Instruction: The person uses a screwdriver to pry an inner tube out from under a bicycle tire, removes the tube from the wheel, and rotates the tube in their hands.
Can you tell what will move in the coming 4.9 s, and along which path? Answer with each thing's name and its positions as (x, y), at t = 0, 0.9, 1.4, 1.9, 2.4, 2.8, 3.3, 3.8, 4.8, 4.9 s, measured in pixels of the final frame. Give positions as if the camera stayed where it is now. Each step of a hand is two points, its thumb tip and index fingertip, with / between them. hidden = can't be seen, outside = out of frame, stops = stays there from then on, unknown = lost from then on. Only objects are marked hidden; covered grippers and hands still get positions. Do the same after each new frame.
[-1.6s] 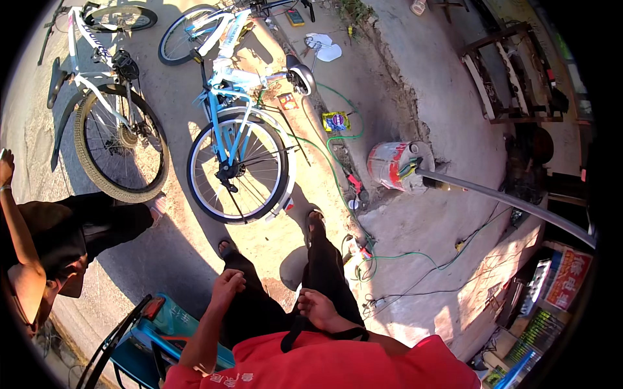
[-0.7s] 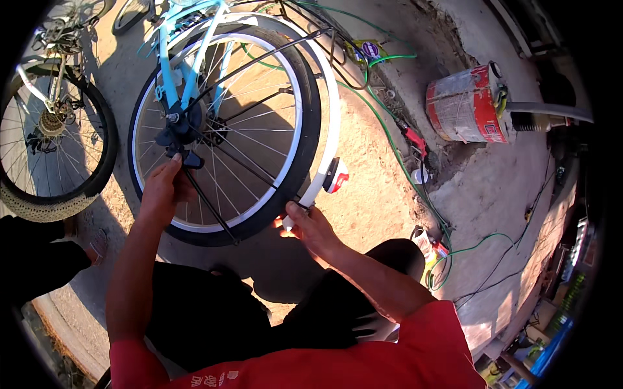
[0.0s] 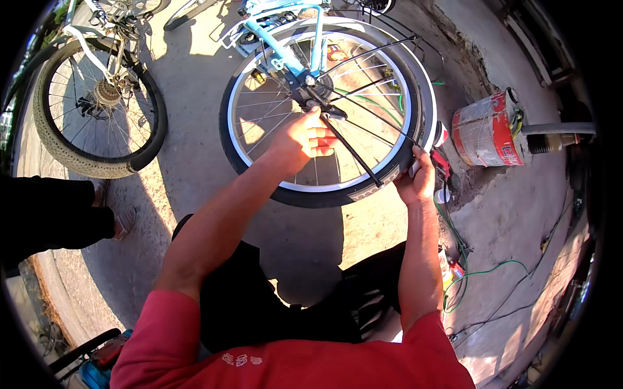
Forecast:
light blue bicycle: (311, 88) (292, 85) (263, 96) (270, 98) (265, 92) (265, 87) (270, 61) (267, 62) (262, 70) (260, 70)
left hand: (316, 106)/(330, 124) (250, 182)/(245, 204) (251, 196)/(251, 191) (252, 198)/(255, 194) (204, 153)/(202, 148) (203, 144)/(208, 139) (228, 172)/(233, 170) (250, 180)/(250, 176) (258, 173)/(252, 175) (258, 172)/(252, 176)
right hand: (416, 147)/(411, 149) (394, 153)/(391, 156) (358, 164)/(360, 159) (354, 166)/(358, 160) (353, 164)/(356, 158) (357, 155)/(360, 149) (352, 167)/(359, 163) stops

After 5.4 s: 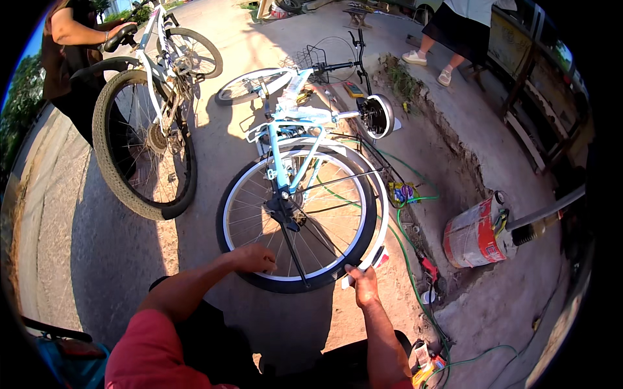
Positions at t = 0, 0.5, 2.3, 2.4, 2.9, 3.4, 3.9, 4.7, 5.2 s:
light blue bicycle: (289, 177) (289, 182) (292, 186) (293, 185) (291, 183) (294, 178) (292, 179) (326, 166) (324, 177)
left hand: (274, 266)/(269, 266) (275, 267)/(271, 269) (295, 267)/(294, 270) (295, 267)/(293, 270) (295, 265)/(294, 268) (298, 267)/(293, 271) (268, 247)/(267, 244) (330, 238)/(327, 235) (353, 261)/(352, 257)
right hand: (347, 265)/(350, 267) (347, 267)/(349, 268) (342, 265)/(342, 263) (342, 266)/(342, 263) (343, 266)/(344, 263) (342, 268)/(343, 265) (339, 265)/(345, 256) (407, 226)/(411, 226) (401, 244)/(401, 239)

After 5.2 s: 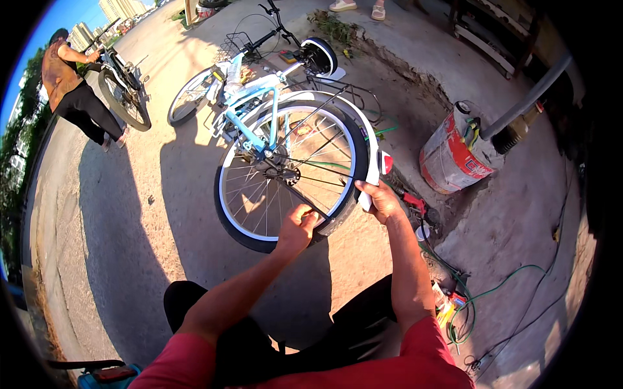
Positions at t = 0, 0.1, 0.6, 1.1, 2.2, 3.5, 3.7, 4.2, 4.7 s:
light blue bicycle: (271, 144) (277, 144) (266, 131) (270, 135) (261, 149) (261, 149) (261, 149) (261, 156) (255, 154)
green and yellow screwdriver: hidden hidden (460, 333) (460, 333) (453, 338) (306, 245) (241, 222) (185, 191) (179, 186)
left hand: (318, 213)/(317, 210) (310, 217)/(312, 215) (304, 283)/(304, 280) (336, 268)/(331, 267) (330, 268)/(324, 265) (324, 272)/(332, 258) (266, 244)/(270, 243) (205, 190)/(208, 199) (197, 181)/(202, 190)
right hand: (361, 182)/(363, 178) (354, 188)/(355, 183) (314, 189)/(322, 188) (314, 197)/(322, 195) (455, 336)/(458, 333) (308, 262)/(314, 240) (286, 274)/(289, 256) (256, 250)/(257, 258) (265, 266)/(267, 259)

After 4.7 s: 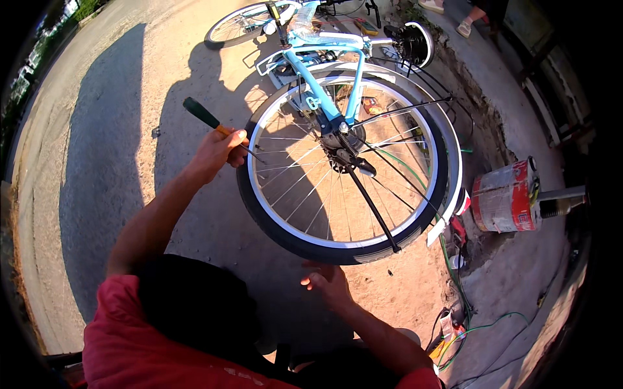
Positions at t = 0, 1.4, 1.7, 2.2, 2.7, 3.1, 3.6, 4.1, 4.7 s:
light blue bicycle: (341, 119) (343, 128) (341, 128) (339, 130) (338, 132) (335, 130) (334, 131) (341, 130) (351, 127)
green and yellow screwdriver: (220, 127) (285, 168) (297, 177) (329, 171) (341, 171) (351, 173) (355, 173) (357, 175) (324, 156)
left hand: (241, 128)/(243, 142) (276, 164)/(270, 177) (283, 171)/(277, 185) (320, 171)/(313, 184) (333, 171)/(324, 184) (340, 172)/(333, 186) (344, 173)/(335, 188) (345, 175)/(335, 190) (306, 143)/(300, 159)
right hand: (313, 270)/(311, 258) (292, 234)/(290, 227) (301, 236)/(301, 230) (299, 236)/(311, 221) (317, 239)/(322, 228) (324, 242)/(329, 229) (326, 243)/(330, 228) (328, 243)/(333, 230) (366, 231)/(361, 229)

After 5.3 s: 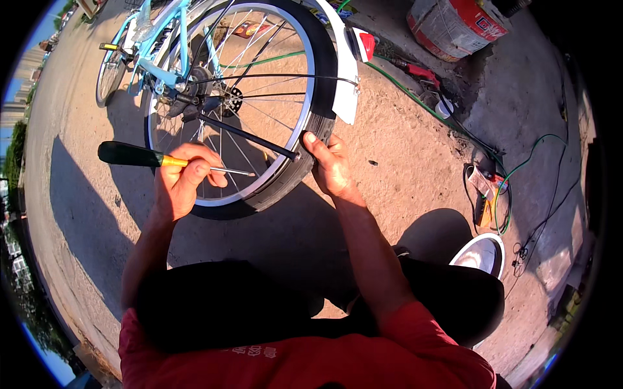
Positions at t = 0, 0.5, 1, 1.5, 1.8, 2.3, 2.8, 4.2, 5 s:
light blue bicycle: (200, 86) (191, 86) (185, 89) (187, 90) (187, 90) (188, 93) (192, 94) stops
green and yellow screwdriver: (170, 161) (245, 241) (262, 231) (231, 201) (209, 145) (217, 139) (214, 137) (177, 244) (232, 246)
left hand: (203, 161)/(212, 158) (268, 206)/(265, 196) (275, 202)/(274, 189) (262, 180)/(268, 171) (230, 134)/(247, 147) (233, 130)/(249, 143) (202, 123)/(221, 134) (170, 257)/(180, 241) (240, 262)/(235, 255)
right hand: (307, 132)/(299, 133) (305, 130)/(297, 129) (305, 129)/(300, 130) (316, 119)/(306, 121) (310, 141)/(300, 127) (297, 159)/(289, 141) (298, 157)/(290, 142) (297, 152)/(289, 139) (293, 151)/(285, 137)

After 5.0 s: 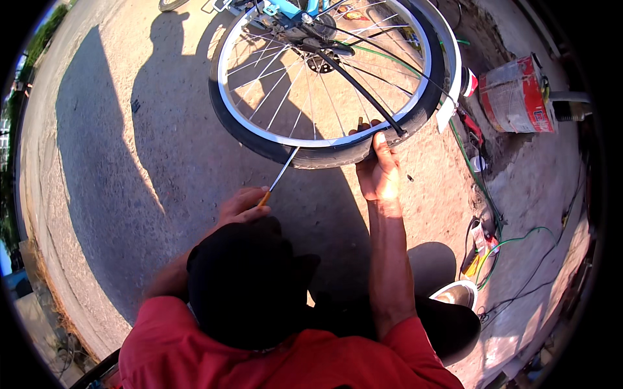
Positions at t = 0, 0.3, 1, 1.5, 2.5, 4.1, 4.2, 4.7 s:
light blue bicycle: (311, 37) (317, 37) (309, 33) (311, 31) (308, 29) (338, 28) (337, 25) (333, 20)
green and yellow screwdriver: (267, 195) (236, 178) (275, 89) (180, 144) (212, 168) (351, 230) stops
left hand: (264, 216)/(268, 207) (234, 197)/(241, 172) (277, 55)/(277, 81) (176, 135)/(184, 132) (202, 176)/(205, 168) (298, 176)/(308, 152) (317, 164)/(325, 128) (329, 142)/(323, 128)
right hand: (382, 135)/(374, 121) (379, 137)/(373, 123) (384, 132)/(375, 122) (388, 133)/(380, 122) (393, 135)/(386, 120) (404, 130)/(378, 117) (397, 140)/(371, 121) (392, 133)/(356, 108)

